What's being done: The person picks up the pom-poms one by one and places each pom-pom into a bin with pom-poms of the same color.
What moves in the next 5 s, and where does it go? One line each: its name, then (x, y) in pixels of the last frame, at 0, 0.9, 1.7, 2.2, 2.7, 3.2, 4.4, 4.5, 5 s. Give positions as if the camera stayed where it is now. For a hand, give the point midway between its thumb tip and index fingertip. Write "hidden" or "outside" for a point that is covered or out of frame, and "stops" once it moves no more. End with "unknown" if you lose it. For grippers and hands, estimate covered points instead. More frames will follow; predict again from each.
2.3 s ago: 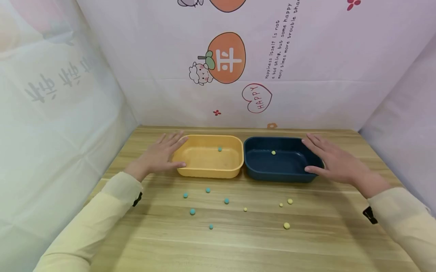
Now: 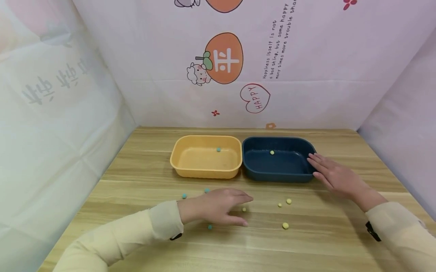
small yellow pom-pom: (244, 209) (244, 209) (245, 210) (246, 211) (246, 211) (251, 203) (267, 158) (267, 156) (267, 149)
left hand: (255, 211) (253, 210) (251, 212) (251, 212) (251, 212) (256, 203) (273, 159) (273, 157) (273, 149)

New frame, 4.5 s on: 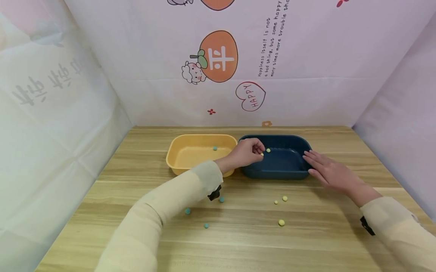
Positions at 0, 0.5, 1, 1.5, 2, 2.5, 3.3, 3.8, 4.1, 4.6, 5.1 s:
small yellow pom-pom: (262, 154) (263, 147) (260, 152) (256, 156) (253, 161) stops
left hand: (268, 155) (269, 147) (269, 143) (269, 143) (267, 143) (269, 145) (276, 158) (281, 174) (285, 184) (287, 195) (285, 200)

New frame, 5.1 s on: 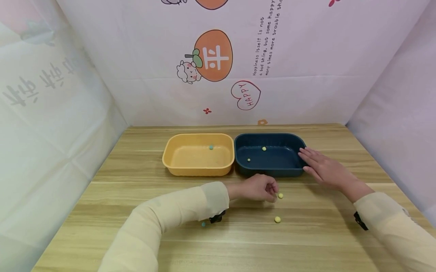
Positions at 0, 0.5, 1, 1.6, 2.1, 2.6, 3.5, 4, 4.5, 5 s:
small yellow pom-pom: (272, 199) (273, 199) (273, 200) (274, 200) (277, 195) (279, 188) (276, 158) (272, 150) hidden hidden
left hand: (280, 197) (280, 201) (278, 201) (278, 201) (281, 196) (285, 190) (281, 159) (277, 150) (272, 147) (271, 146)

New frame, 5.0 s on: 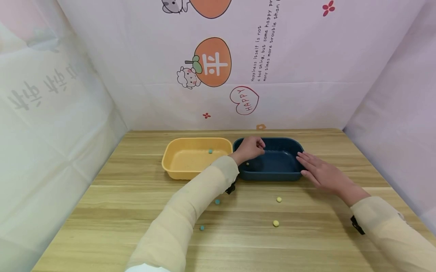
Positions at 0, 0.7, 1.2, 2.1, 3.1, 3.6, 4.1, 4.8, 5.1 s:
left hand: (269, 150) (268, 149) (268, 148) (277, 166) (284, 215) (285, 222) (283, 225) stops

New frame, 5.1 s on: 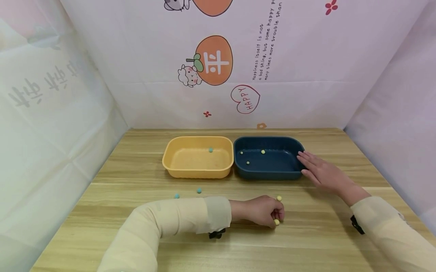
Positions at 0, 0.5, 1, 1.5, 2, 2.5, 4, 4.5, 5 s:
large yellow pom-pom: (277, 221) (282, 211) (285, 197) (282, 174) (277, 158) (271, 152) (245, 157) stops
left hand: (282, 223) (288, 212) (290, 199) (288, 176) (283, 159) (276, 153) (267, 149) (269, 147) (276, 153)

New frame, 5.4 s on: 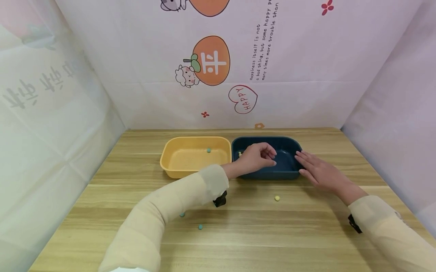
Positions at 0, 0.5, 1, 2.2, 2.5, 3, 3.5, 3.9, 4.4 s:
large yellow pom-pom: (277, 198) (277, 198) (277, 198) (278, 197) (278, 198) (278, 197) (278, 197) (280, 195) (283, 192)
left hand: (280, 159) (287, 173) (291, 188) (283, 198) (283, 199) (282, 198) (282, 198) (285, 197) (288, 194)

